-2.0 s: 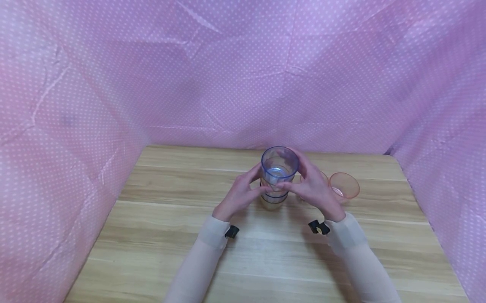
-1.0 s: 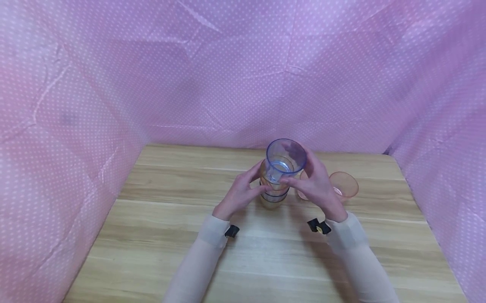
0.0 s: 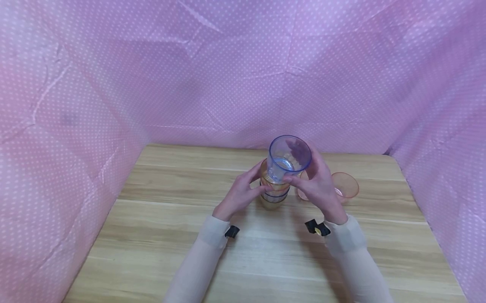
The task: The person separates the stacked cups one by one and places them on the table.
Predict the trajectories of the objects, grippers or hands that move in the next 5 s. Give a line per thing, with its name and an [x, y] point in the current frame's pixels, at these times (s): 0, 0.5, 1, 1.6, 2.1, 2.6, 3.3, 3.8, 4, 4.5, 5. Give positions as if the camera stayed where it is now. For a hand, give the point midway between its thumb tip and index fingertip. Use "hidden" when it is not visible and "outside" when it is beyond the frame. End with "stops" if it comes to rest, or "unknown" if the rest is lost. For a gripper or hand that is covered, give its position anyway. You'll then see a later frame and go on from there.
blue transparent plastic cup: [289, 157] [294, 156] [303, 155] [322, 154] [338, 156] [354, 157] [379, 161] [387, 169] [391, 173] [394, 180] [391, 185]
right hand: [288, 158] [294, 156] [304, 155] [322, 155] [339, 156] [356, 158] [381, 163] [390, 172] [397, 175] [397, 183] [393, 186]

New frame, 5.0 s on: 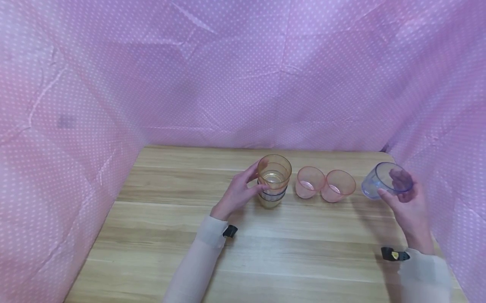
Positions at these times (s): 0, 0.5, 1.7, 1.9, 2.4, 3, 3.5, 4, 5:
blue transparent plastic cup: [387, 181] [382, 184] [372, 190] stops
right hand: [389, 182] [384, 187] [375, 192] [373, 194] [373, 193] [380, 191] [387, 187] [374, 181] [294, 180]

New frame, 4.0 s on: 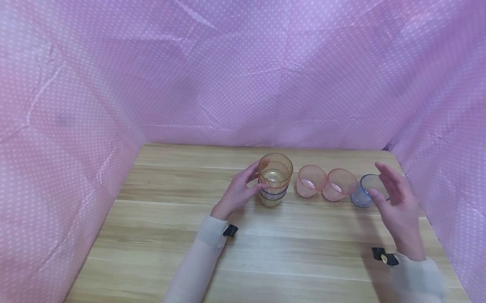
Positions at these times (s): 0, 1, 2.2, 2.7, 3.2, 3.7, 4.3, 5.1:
right hand: [377, 180] [295, 179] [279, 174] [274, 174] [274, 171] [275, 171] [276, 171] [280, 168]

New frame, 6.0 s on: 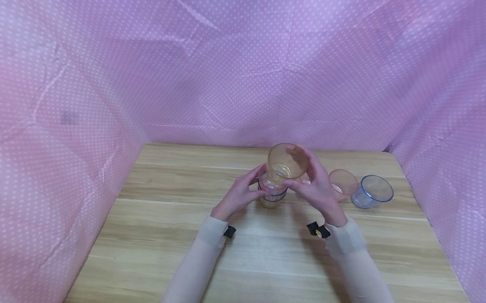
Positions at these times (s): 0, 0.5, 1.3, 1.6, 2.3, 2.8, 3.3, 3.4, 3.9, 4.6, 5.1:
amber transparent plastic cup: [287, 165] [301, 165] [319, 175] [326, 177] [351, 180] [364, 187] [374, 195] [376, 197] [379, 203] [383, 210] [384, 212]
right hand: [287, 165] [302, 166] [320, 174] [328, 179] [353, 182] [369, 189] [379, 199] [383, 200] [386, 206] [389, 213] [391, 216]

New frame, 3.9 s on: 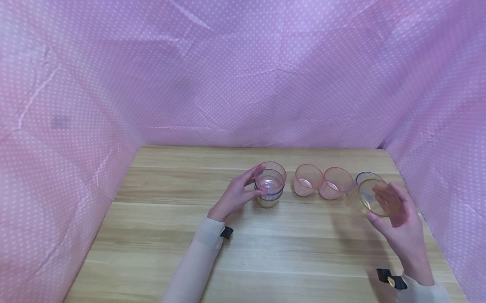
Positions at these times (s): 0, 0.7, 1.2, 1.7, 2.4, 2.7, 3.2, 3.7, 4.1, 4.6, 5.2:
amber transparent plastic cup: [373, 199] [377, 206] [379, 207] [381, 209] [381, 214] stops
right hand: [381, 202] [383, 208] [386, 211] [386, 212] [386, 216] [386, 218] [385, 218] [392, 216] [403, 210] [381, 199] [330, 192]

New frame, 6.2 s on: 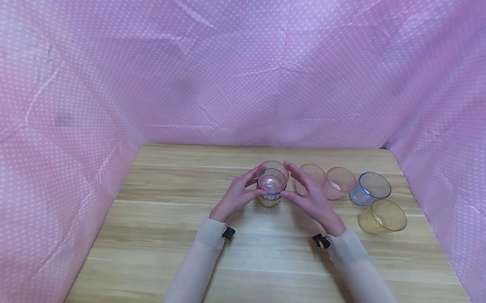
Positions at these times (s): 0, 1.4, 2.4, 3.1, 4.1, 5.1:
right hand: [283, 180] [276, 180] [272, 178] stops

